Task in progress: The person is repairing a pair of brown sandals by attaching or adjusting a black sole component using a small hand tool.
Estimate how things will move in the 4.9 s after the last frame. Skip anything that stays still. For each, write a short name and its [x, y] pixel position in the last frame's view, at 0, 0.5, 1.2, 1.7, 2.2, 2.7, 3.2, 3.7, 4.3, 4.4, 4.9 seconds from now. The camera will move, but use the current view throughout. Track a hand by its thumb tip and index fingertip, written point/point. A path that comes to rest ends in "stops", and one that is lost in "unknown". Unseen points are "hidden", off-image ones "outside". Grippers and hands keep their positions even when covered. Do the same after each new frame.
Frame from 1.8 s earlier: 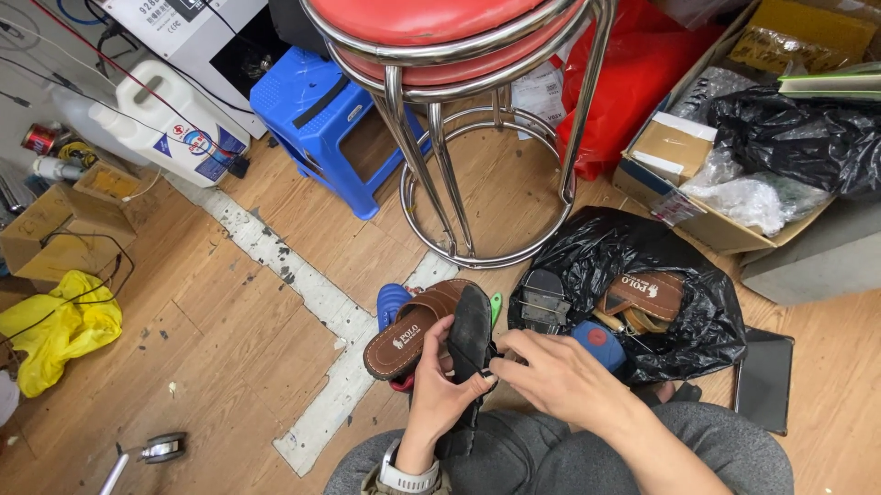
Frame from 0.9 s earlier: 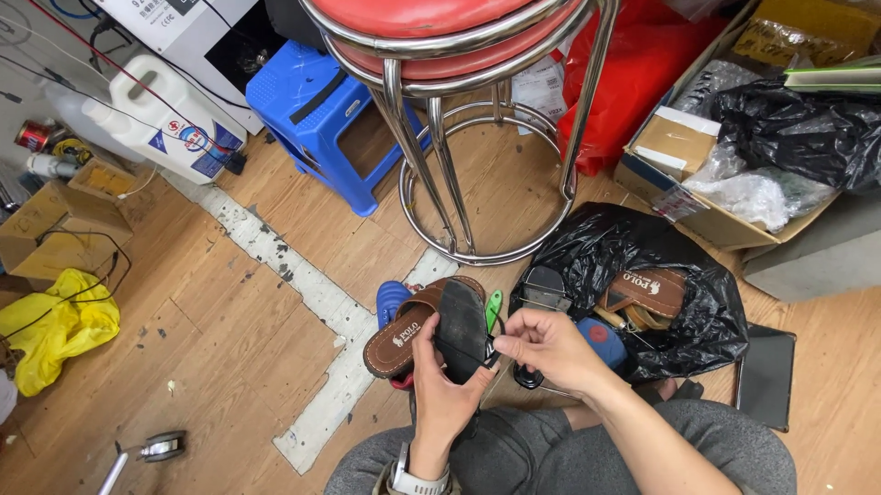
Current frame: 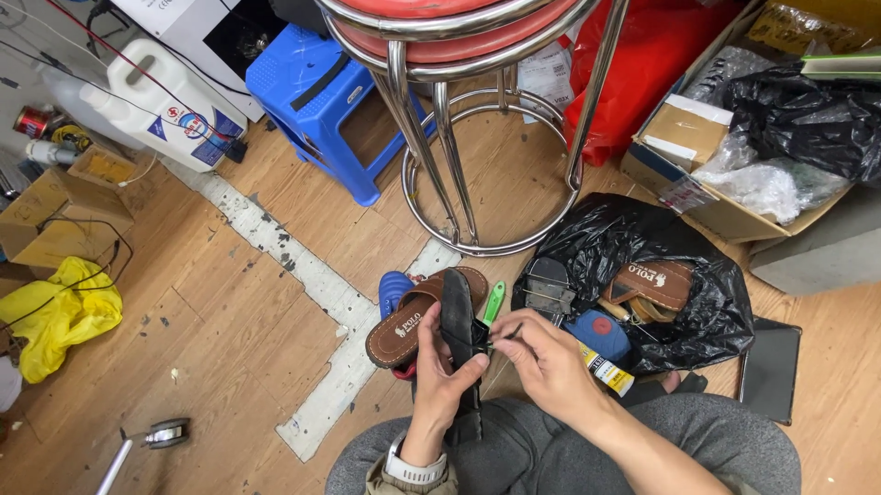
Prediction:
left hand: [485, 356]/[442, 304] [458, 359]/[437, 310] [481, 360]/[438, 307] [488, 363]/[432, 307] [488, 365]/[432, 304] [487, 358]/[419, 302] [474, 350]/[428, 304] [474, 350]/[432, 306] stops
right hand: [497, 344]/[498, 345] [487, 372]/[488, 375] [486, 354]/[472, 348] [482, 356]/[480, 353] [486, 352]/[484, 354] [488, 348]/[486, 349] [486, 352]/[486, 348] stops

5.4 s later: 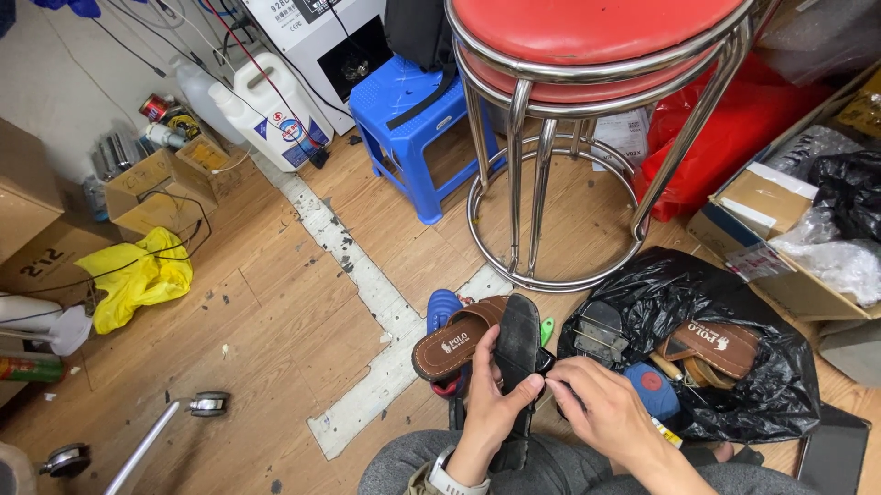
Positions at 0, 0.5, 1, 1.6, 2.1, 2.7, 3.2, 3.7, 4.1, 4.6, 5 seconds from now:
black sandal: [519, 373] [520, 377] [519, 378] [518, 378] [523, 378] [538, 388] [540, 389] [535, 384] stops
left hand: [539, 375]/[500, 327] [530, 370]/[501, 328] [527, 369]/[496, 331] [533, 382]/[498, 332] [540, 384]/[511, 332] [545, 394]/[538, 339] [548, 398]/[541, 338] [547, 393]/[528, 331] [551, 392]/[520, 328] stops
right hand: [551, 383]/[551, 378] [553, 382]/[551, 376] [557, 394]/[547, 381] [557, 396]/[543, 380] [552, 385]/[543, 371] [556, 387]/[554, 379] [555, 399]/[556, 400] [546, 404]/[556, 407] [556, 405]/[559, 412] [552, 412]/[559, 416] [559, 404]/[541, 384]

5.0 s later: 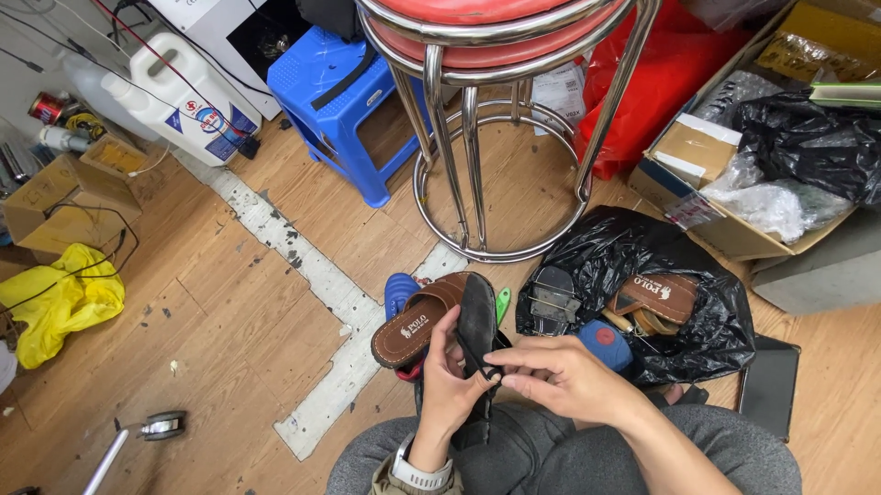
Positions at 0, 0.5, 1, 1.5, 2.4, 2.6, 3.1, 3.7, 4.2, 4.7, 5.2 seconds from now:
black sandal: [478, 357] [487, 365] [484, 366] [483, 367] [476, 363] [478, 363] [461, 357] [467, 356] [463, 359] stops
left hand: [499, 369]/[463, 308] [515, 381]/[474, 315] [508, 377]/[472, 317] [510, 376]/[474, 318] [501, 372]/[464, 315] [504, 373]/[465, 317] [486, 362]/[438, 311] [484, 359]/[442, 311] [474, 348]/[437, 315] [461, 348]/[432, 317] [475, 355]/[436, 315]
right hand: [505, 381]/[486, 363] [513, 391]/[505, 383] [514, 378]/[509, 378] [512, 373]/[527, 383] [519, 365]/[525, 371] [523, 362]/[533, 365] [510, 343]/[497, 342] [489, 353]/[511, 369] [498, 347]/[499, 351] [485, 380]/[482, 369] [480, 379]/[481, 368]

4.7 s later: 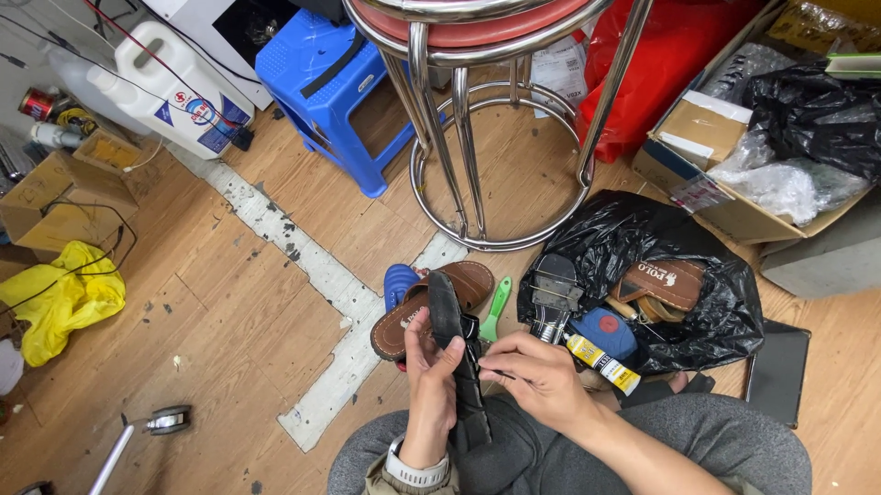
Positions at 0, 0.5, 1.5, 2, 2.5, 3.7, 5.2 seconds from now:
black sandal: [458, 356] [461, 355] [479, 362] [483, 369] [477, 361] [483, 361] [468, 355]
left hand: [459, 342]/[429, 310] [474, 349]/[433, 308] [486, 368]/[464, 314] [490, 375]/[476, 316] [492, 360]/[462, 311] [512, 375]/[471, 315] [483, 353]/[442, 312]
right hand: [483, 375]/[479, 365] [477, 375]/[479, 364] [494, 363]/[494, 360] [496, 364]/[507, 370] [498, 365]/[507, 370] [506, 386]/[495, 377] [497, 341]/[499, 337]

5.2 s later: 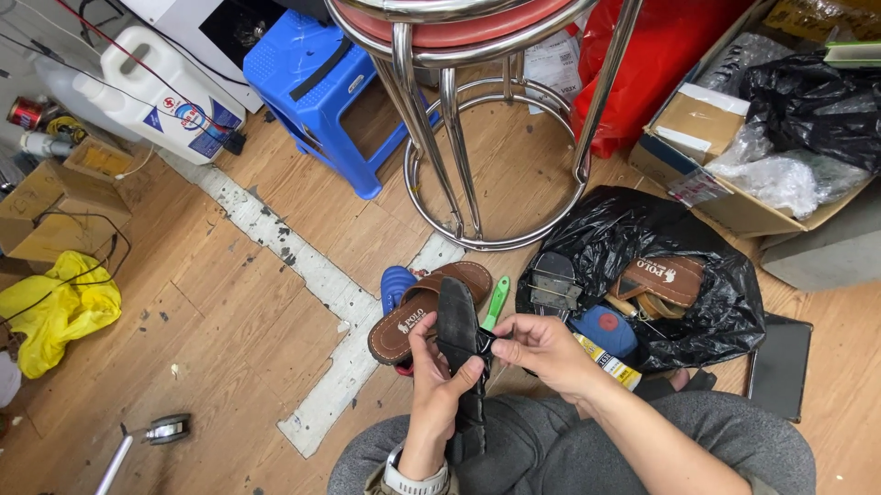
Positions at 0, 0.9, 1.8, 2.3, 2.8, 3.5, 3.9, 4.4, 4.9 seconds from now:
black sandal: [464, 359] [460, 359] [475, 372] [479, 372] [486, 381] [483, 375] [475, 363] stops
left hand: [479, 358]/[437, 315] [474, 363]/[432, 316] [483, 372]/[465, 319] [488, 372]/[473, 320] [492, 388]/[489, 325] [497, 387]/[477, 321] [493, 374]/[459, 314] [492, 370]/[458, 309] [492, 373]/[463, 314]
right hand: [494, 344]/[496, 340] [507, 380]/[487, 383] [487, 378]/[480, 358] [490, 373]/[488, 366] [497, 383]/[507, 388] [505, 386]/[516, 393] [501, 384]/[508, 388] [505, 375]/[487, 365] [503, 378]/[512, 373]

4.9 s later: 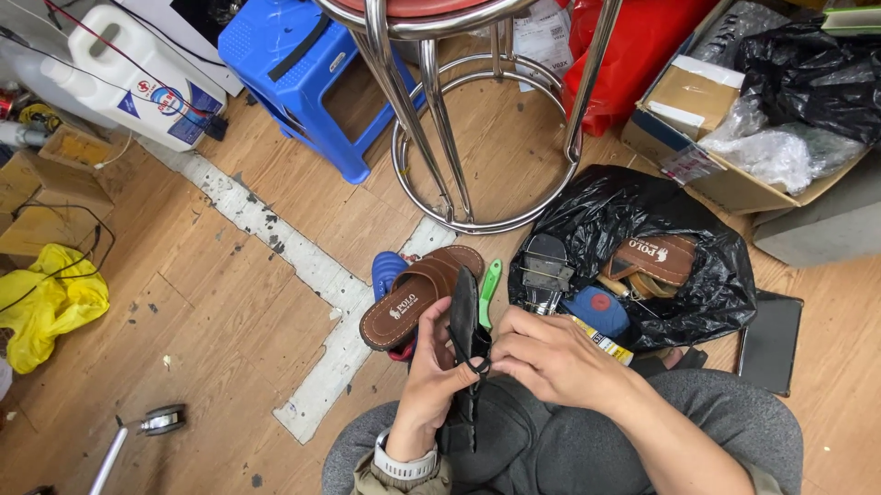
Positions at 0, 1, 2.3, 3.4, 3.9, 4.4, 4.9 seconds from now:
black sandal: [465, 352] [456, 352] [466, 356] [478, 312] [483, 296] [484, 321] [467, 350]
left hand: [482, 359]/[453, 300] [480, 355]/[437, 305] [466, 362]/[453, 304] [440, 288]/[460, 285] [405, 303]/[452, 303] [456, 322]/[452, 307] [452, 336]/[444, 308]
right hand: [492, 364]/[501, 360] [535, 325]/[544, 336] [485, 394]/[484, 388] [509, 383]/[488, 306] [527, 345]/[494, 335] [542, 360]/[493, 360] [495, 370]/[490, 375]

